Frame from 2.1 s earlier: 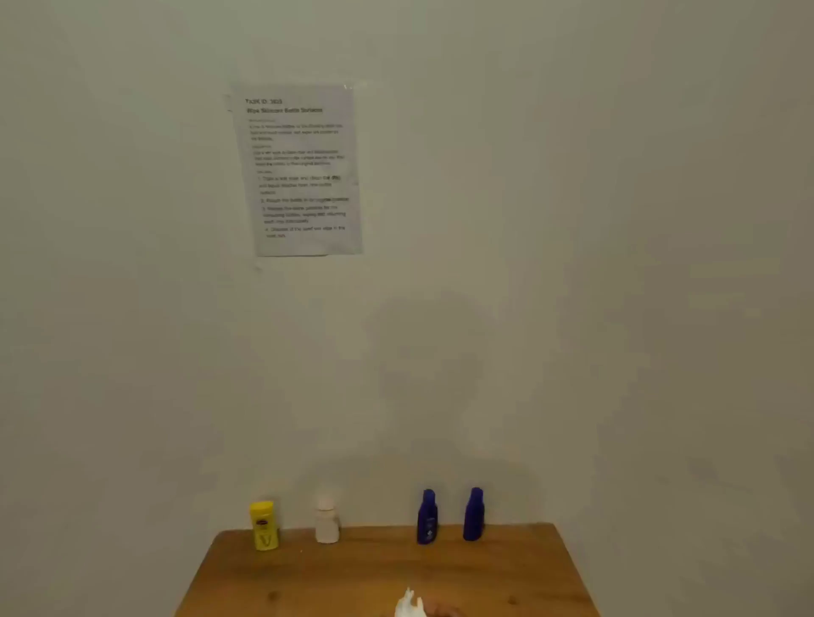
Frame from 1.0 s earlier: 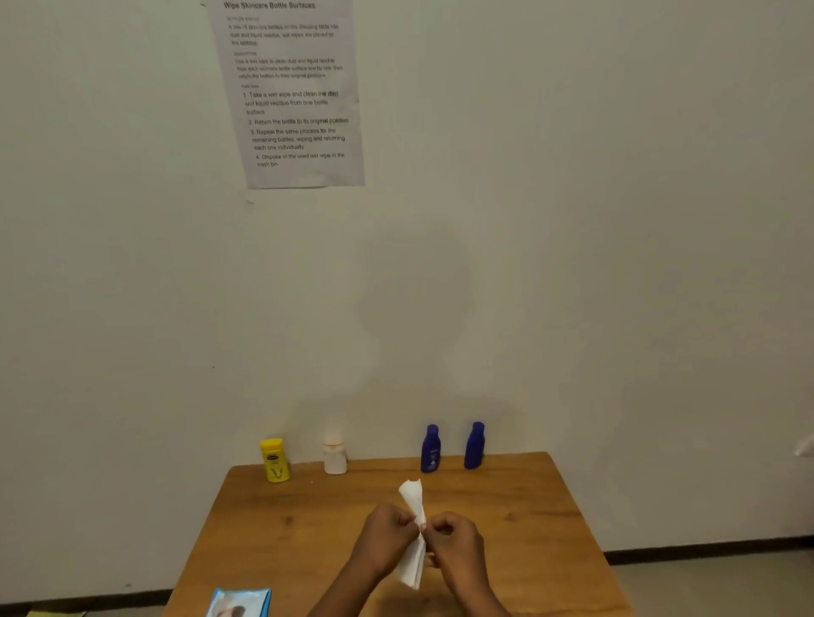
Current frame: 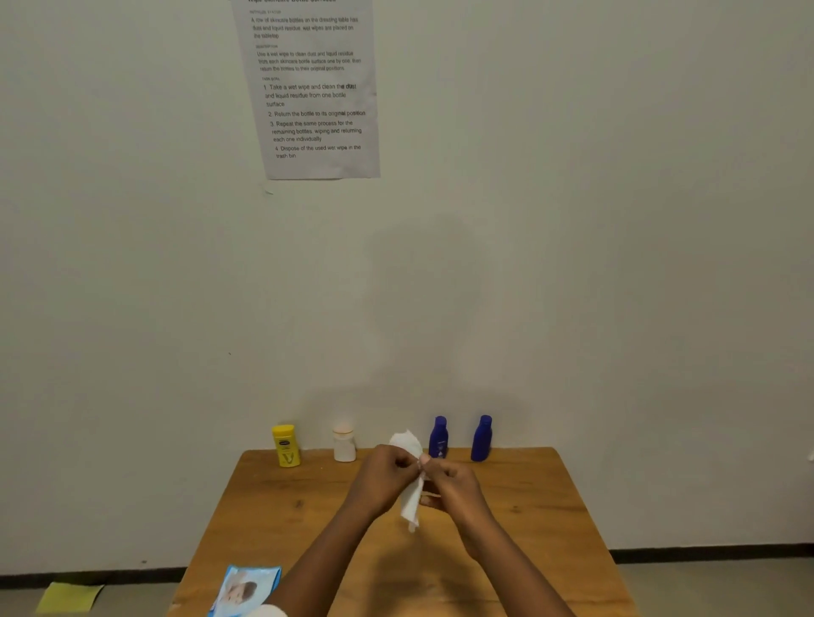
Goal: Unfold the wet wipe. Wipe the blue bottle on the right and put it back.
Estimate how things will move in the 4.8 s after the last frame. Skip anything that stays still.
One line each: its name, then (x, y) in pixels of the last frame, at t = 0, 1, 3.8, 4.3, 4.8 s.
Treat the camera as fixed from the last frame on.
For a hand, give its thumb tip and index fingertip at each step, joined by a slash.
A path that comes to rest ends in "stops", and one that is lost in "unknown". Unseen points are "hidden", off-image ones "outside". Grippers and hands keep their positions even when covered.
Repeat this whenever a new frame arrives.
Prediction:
white wet wipe: (411, 481) (415, 498) (561, 453) (388, 374) (339, 369)
blue lotion bottle: (482, 439) (482, 439) (481, 410) (424, 405) (336, 398)
left hand: (422, 462)/(423, 468) (397, 466)/(406, 475) (485, 394)/(486, 391) unknown
right hand: (423, 460)/(414, 466) (420, 486)/(415, 489) (577, 429)/(561, 433) (370, 415)/(379, 377) (308, 420)/(350, 370)

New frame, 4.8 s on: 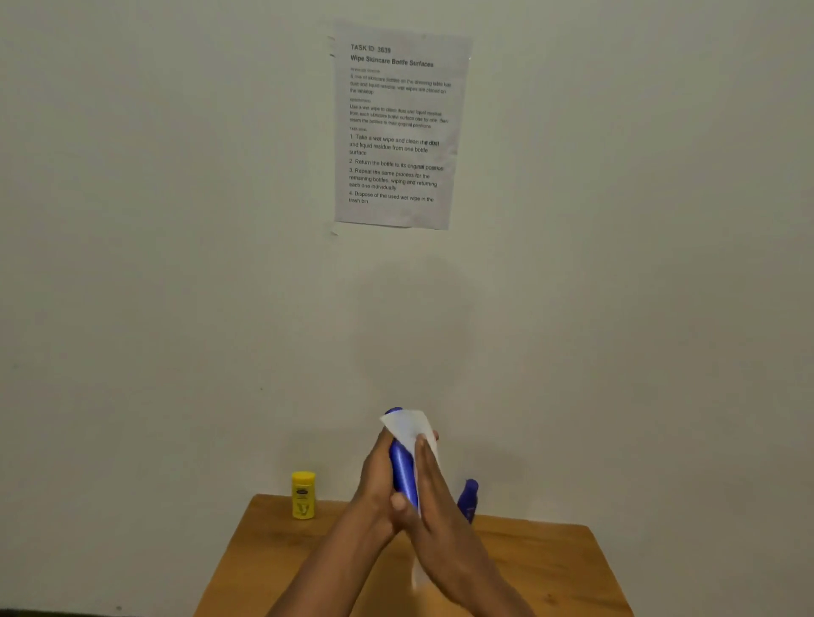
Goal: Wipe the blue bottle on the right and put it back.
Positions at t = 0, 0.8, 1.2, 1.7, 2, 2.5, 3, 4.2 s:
white wet wipe: (415, 435) (481, 451) (486, 545) (485, 437) (467, 433) (484, 432) (475, 433) (584, 545)
blue lotion bottle: (403, 464) (452, 461) (466, 467) (444, 462) (429, 445) (442, 430) hidden (550, 496)
left hand: (408, 424)/(436, 432) (451, 415)/(476, 434) (477, 430)/(485, 443) (444, 434)/(465, 440) (424, 409)/(459, 421) (443, 407)/(470, 412) (445, 415)/(474, 423) (548, 472)/(540, 469)
right hand: (387, 495)/(420, 434) (433, 491)/(468, 427) (486, 469)/(475, 465) (455, 454)/(449, 427) (431, 484)/(447, 430) (433, 454)/(456, 402) (447, 482)/(443, 431) (584, 506)/(574, 519)

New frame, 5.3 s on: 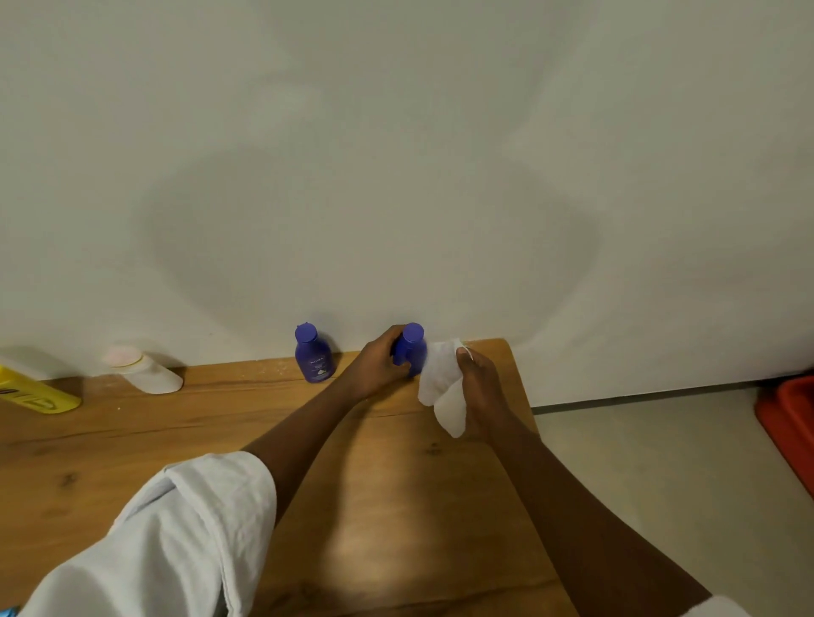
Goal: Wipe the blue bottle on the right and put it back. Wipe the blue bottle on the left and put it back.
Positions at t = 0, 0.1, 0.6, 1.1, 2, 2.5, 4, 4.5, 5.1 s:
white wet wipe: (444, 384) (447, 386) (459, 407) (470, 455) hidden hidden hidden hidden hidden
blue lotion bottle: (313, 354) (313, 354) (313, 354) (312, 358) outside hidden hidden outside outside
left hand: (415, 369)/(414, 334) (413, 369)/(410, 332) (343, 318)/(331, 284) (310, 362)/(300, 328) unknown
right hand: (458, 350)/(458, 355) (459, 355)/(461, 360) (480, 367)/(467, 375) (485, 416)/(481, 419) unknown

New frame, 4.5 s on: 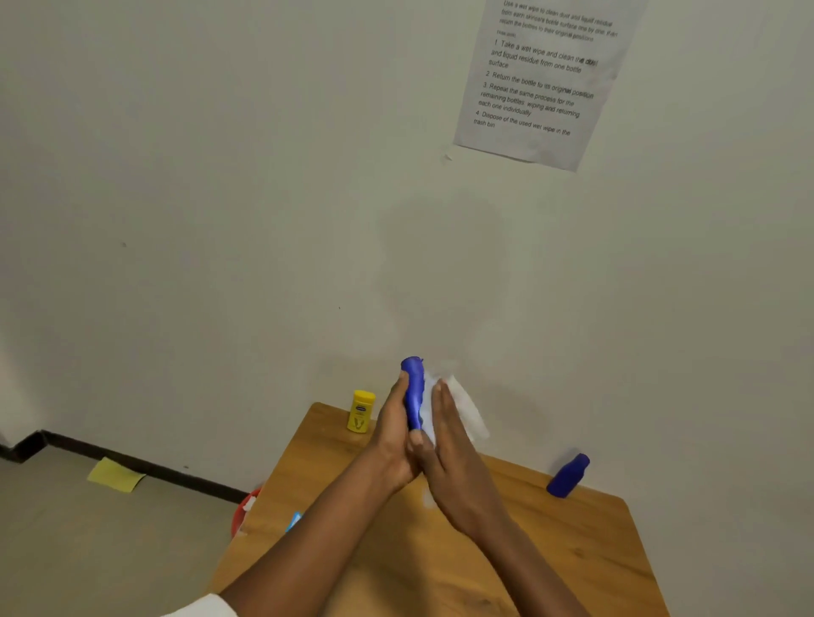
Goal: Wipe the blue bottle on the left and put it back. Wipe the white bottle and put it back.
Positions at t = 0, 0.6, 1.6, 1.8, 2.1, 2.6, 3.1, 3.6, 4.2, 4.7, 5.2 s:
white wet wipe: (458, 410) (481, 426) (534, 503) (537, 485) (528, 476) (519, 477) (524, 478) (540, 519) (513, 515) (482, 386) (439, 406)
blue lotion bottle: (413, 397) (452, 389) (528, 453) (530, 443) (520, 444) (510, 450) stops
small white bottle: (415, 427) (415, 427) (415, 427) (415, 427) (415, 427) (415, 427) (415, 427) (415, 427) (434, 428) (434, 411) (415, 379)
left hand: (409, 373)/(447, 385) (458, 382)/(477, 400) (529, 460)/(526, 436) (529, 451)/(525, 429) (518, 451)/(513, 434) (505, 457)/(503, 445) (489, 462)/(485, 438) (425, 443)/(403, 430) (441, 408)/(433, 413) (428, 382)/(459, 380) (396, 382)/(438, 386)
right hand: (413, 428)/(444, 378) (437, 463)/(452, 411) (528, 470)/(533, 456) (531, 456)/(534, 447) (522, 454)/(525, 452) (514, 459)/(513, 457) (520, 457)/(522, 450) (532, 495)/(534, 493) (518, 487)/(514, 498) (444, 391)/(433, 362) (372, 455)/(406, 384)

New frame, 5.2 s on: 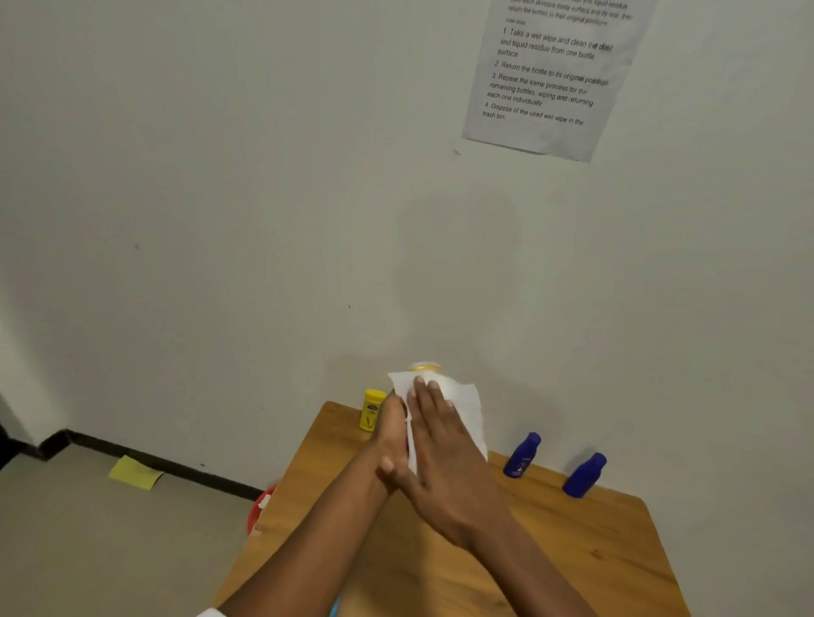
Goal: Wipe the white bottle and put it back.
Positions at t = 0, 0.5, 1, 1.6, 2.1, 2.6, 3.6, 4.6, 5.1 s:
white wet wipe: (452, 407) (435, 431) (496, 460) (487, 411) (485, 432) (499, 403) (503, 495) (478, 439) (460, 451)
small white bottle: (426, 379) (431, 383) (426, 419) (460, 419) (473, 402) (479, 404) (492, 407) (463, 423) (437, 415)
left hand: (407, 383)/(450, 386) (429, 376)/(462, 400) (433, 388)/(444, 383) (446, 374)/(490, 400) (469, 380)/(491, 396) (518, 430)/(515, 410) (506, 379)/(484, 365) (476, 402)/(462, 391) (424, 420)/(427, 413)
right hand: (384, 457)/(417, 385) (419, 456)/(444, 394) (533, 435)/(521, 426) (449, 444)/(487, 391) (482, 477)/(491, 422) (507, 436)/(504, 392) (550, 440)/(513, 434) (461, 434)/(464, 424) (436, 422)/(440, 411)

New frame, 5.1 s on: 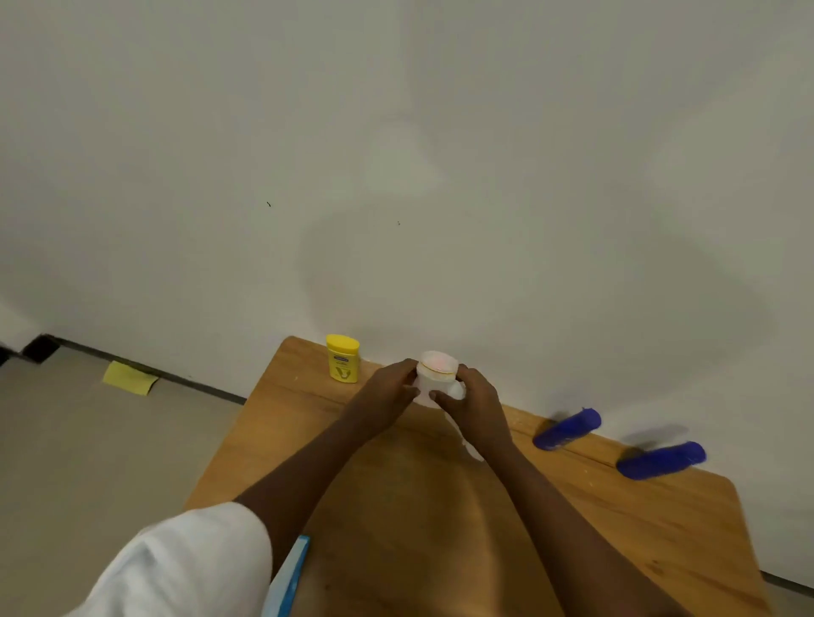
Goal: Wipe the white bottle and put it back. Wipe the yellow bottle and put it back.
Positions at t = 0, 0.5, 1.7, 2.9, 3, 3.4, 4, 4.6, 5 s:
white wet wipe: (468, 443) hidden (524, 444) hidden hidden hidden hidden hidden hidden
yellow lotion bottle: (343, 357) (343, 357) (354, 371) outside outside outside outside outside outside
left hand: (415, 388)/(422, 375) (413, 382)/(419, 366) (365, 350)/(357, 357) outside outside outside outside outside outside
right hand: (433, 394)/(441, 374) (429, 388)/(437, 369) (547, 422)/(538, 421) unknown

